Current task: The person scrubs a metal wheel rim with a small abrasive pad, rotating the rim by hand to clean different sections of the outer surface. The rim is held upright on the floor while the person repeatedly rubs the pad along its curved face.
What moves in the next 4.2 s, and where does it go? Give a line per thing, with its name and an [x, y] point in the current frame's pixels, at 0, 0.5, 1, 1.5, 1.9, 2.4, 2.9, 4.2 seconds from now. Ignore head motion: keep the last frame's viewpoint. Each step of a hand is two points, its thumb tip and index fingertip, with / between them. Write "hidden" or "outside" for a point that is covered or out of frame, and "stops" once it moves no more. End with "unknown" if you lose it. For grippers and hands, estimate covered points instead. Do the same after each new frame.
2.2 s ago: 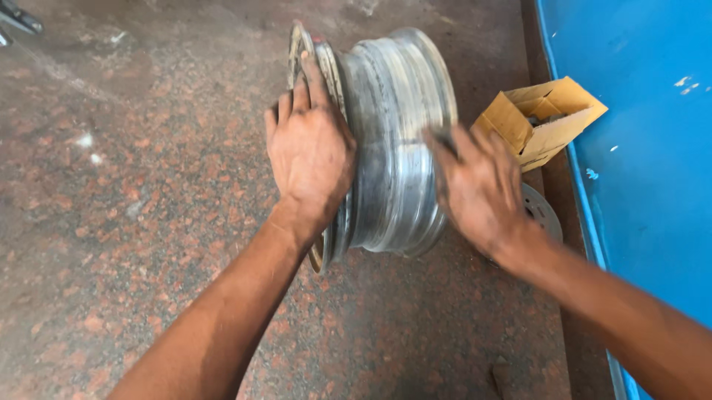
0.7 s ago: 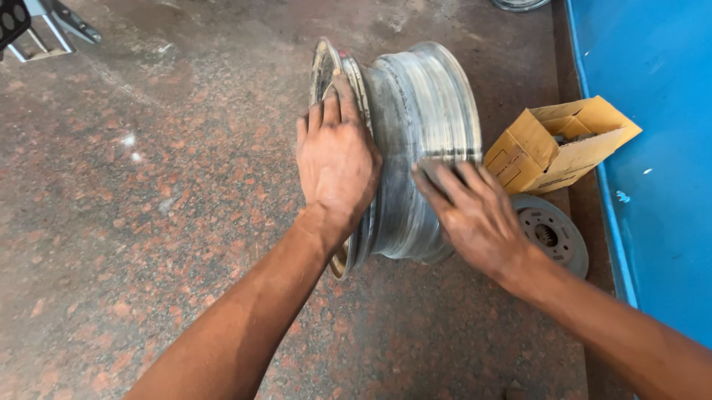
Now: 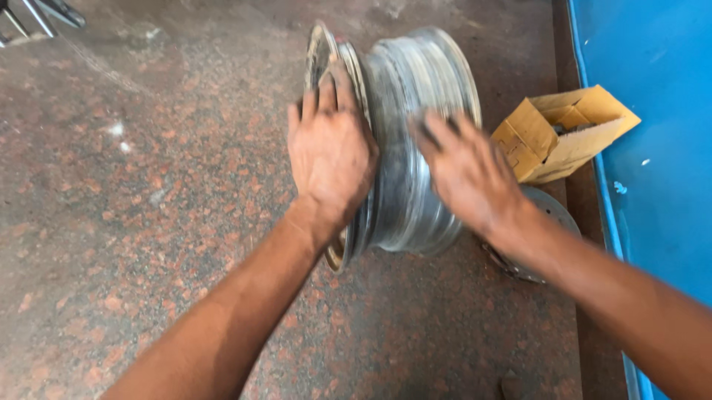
silver metal wheel rim: [389, 144] [389, 146] [387, 145] [392, 151] [392, 147] [390, 153] [388, 146] [395, 161]
small abrasive pad: [426, 131] [436, 157] [430, 135] [434, 141] [442, 98] [452, 157] [468, 120] [480, 126]
left hand: [355, 126]/[327, 58] [357, 129]/[327, 61] [355, 128]/[329, 65] [360, 138]/[333, 72] [360, 147]/[334, 82] [360, 146]/[334, 81] [361, 140]/[333, 73] [362, 162]/[329, 86]
right hand: [468, 174]/[411, 126] [457, 171]/[415, 131] [459, 175]/[421, 129] [454, 154]/[412, 143] [457, 138]/[410, 132] [453, 169]/[410, 156] [458, 171]/[424, 144] [451, 149]/[496, 82]

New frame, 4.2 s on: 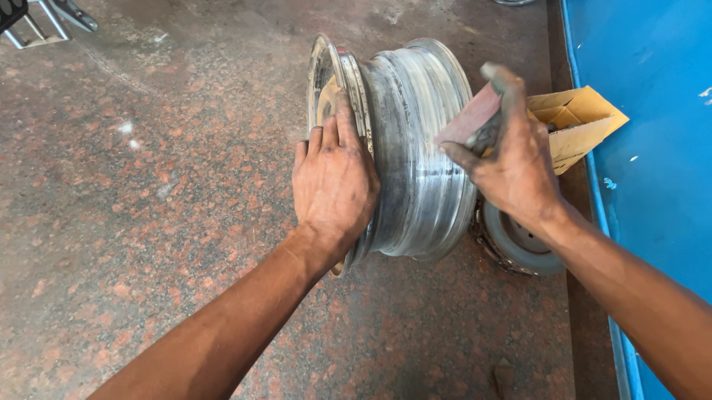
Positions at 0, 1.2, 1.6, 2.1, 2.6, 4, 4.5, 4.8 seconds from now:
small abrasive pad: [472, 120] [424, 149] [441, 151] [425, 111] [434, 134] [443, 144] [425, 116] [429, 136]
left hand: [362, 153]/[331, 82] [358, 116]/[325, 81] [363, 108]/[329, 74] [362, 120]/[328, 68] [364, 115]/[330, 66] [367, 124]/[331, 69] [361, 122]/[325, 72] [362, 130]/[326, 72]
right hand: [445, 142]/[486, 79] [424, 190]/[419, 159] [441, 176]/[416, 134] [430, 156]/[418, 120] [435, 168]/[421, 137] [452, 167]/[417, 129] [451, 180]/[419, 139] [455, 188]/[422, 153]

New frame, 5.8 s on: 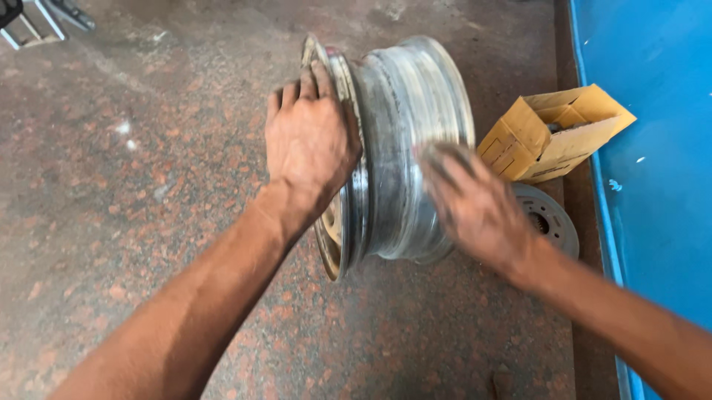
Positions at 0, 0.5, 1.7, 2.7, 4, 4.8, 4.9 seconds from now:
silver metal wheel rim: [384, 153] [387, 149] [387, 152] [386, 156] [352, 155] [396, 151] [400, 151]
small abrasive pad: [432, 156] [427, 117] [415, 111] [417, 112] [453, 177] [438, 152] [432, 132]
left hand: [350, 109]/[317, 64] [347, 108]/[315, 65] [352, 124]/[318, 76] [352, 138]/[323, 79] [334, 139]/[311, 116] [379, 144]/[341, 94] [378, 146]/[339, 93]
right hand: [436, 176]/[421, 152] [451, 170]/[421, 139] [435, 162]/[403, 121] [424, 148]/[403, 116] [445, 185]/[444, 164] [441, 190]/[432, 151] [438, 193]/[426, 147]

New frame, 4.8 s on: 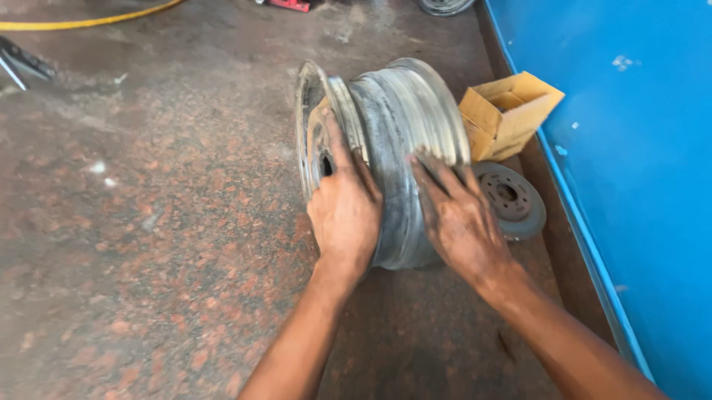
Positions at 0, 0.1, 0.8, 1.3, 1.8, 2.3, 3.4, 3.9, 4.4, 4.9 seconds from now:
silver metal wheel rim: [382, 164] [387, 164] [383, 166] [387, 162] [386, 168] [386, 161] [397, 174] [394, 175] [402, 175] [399, 186]
small abrasive pad: [423, 159] [413, 140] [426, 149] [435, 161] [430, 174] [417, 128] [462, 190] [451, 172] [438, 116] [443, 131]
left hand: [363, 160]/[317, 116] [363, 162]/[316, 116] [361, 163]/[316, 120] [359, 167]/[314, 123] [360, 171]/[312, 129] [371, 186]/[322, 138] [371, 176]/[328, 136] [367, 170]/[328, 135] [370, 169]/[329, 134] [363, 171]/[324, 138]
right hand: [432, 195]/[417, 158] [430, 198]/[411, 155] [447, 203]/[421, 148] [450, 195]/[423, 157] [447, 197]/[415, 147] [431, 201]/[413, 134] [432, 170]/[448, 163] [423, 173]/[437, 167] [415, 141]/[435, 136] [415, 144]/[438, 142]

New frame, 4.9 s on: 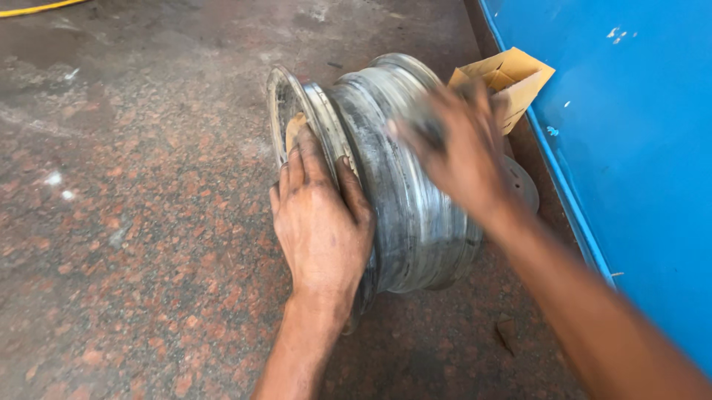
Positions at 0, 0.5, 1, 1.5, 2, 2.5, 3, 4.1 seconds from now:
small abrasive pad: [421, 122] [460, 139] [422, 174] [401, 129] [405, 181] [417, 166] [406, 142] [398, 128]
left hand: [341, 167]/[298, 132] [334, 159]/[293, 120] [340, 147]/[304, 111] [341, 156]/[300, 122] [344, 162]/[301, 125] [343, 164]/[304, 128] [342, 167]/[302, 130] [329, 149]/[289, 109]
right hand: [393, 136]/[416, 133] [426, 134]/[430, 132] [421, 208]/[407, 176] [410, 192]/[397, 150] [421, 218]/[405, 165] [421, 220]/[406, 167] [415, 190]/[399, 147] [406, 178]/[387, 139]

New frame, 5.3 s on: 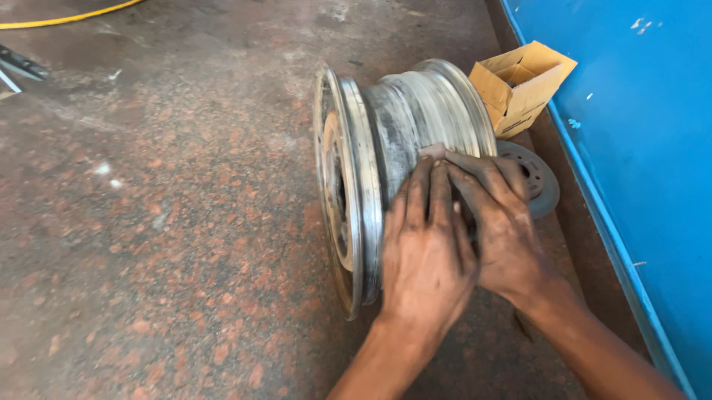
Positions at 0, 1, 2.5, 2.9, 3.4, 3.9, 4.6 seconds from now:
left hand: [446, 209]/[433, 157] [431, 166]/[420, 109] [440, 133]/[424, 103] [428, 142]/[411, 103] [441, 177]/[421, 131] [425, 160]/[408, 110] [441, 209]/[428, 161]
right hand: [441, 232]/[445, 180] [449, 69]/[450, 56] [447, 64]/[446, 64] [447, 65]/[444, 63] [447, 68]/[443, 62] [445, 73]/[442, 65] [440, 50]/[438, 47]

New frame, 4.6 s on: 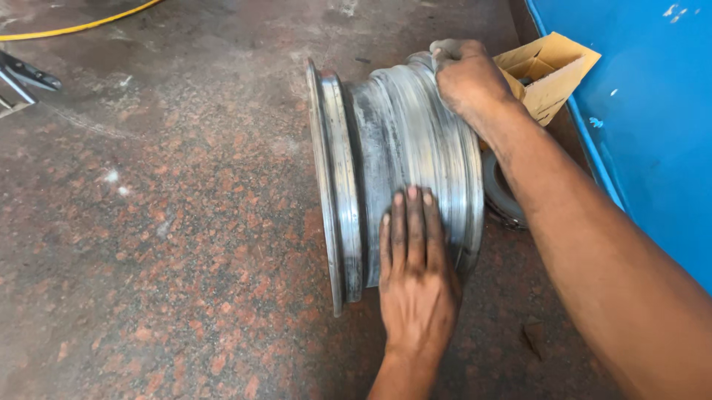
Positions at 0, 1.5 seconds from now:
silver metal wheel rim: [397, 178] [399, 196]
left hand: [432, 224]/[417, 175] [443, 168]/[406, 135]
right hand: [435, 53]/[434, 49] [454, 66]/[441, 65]

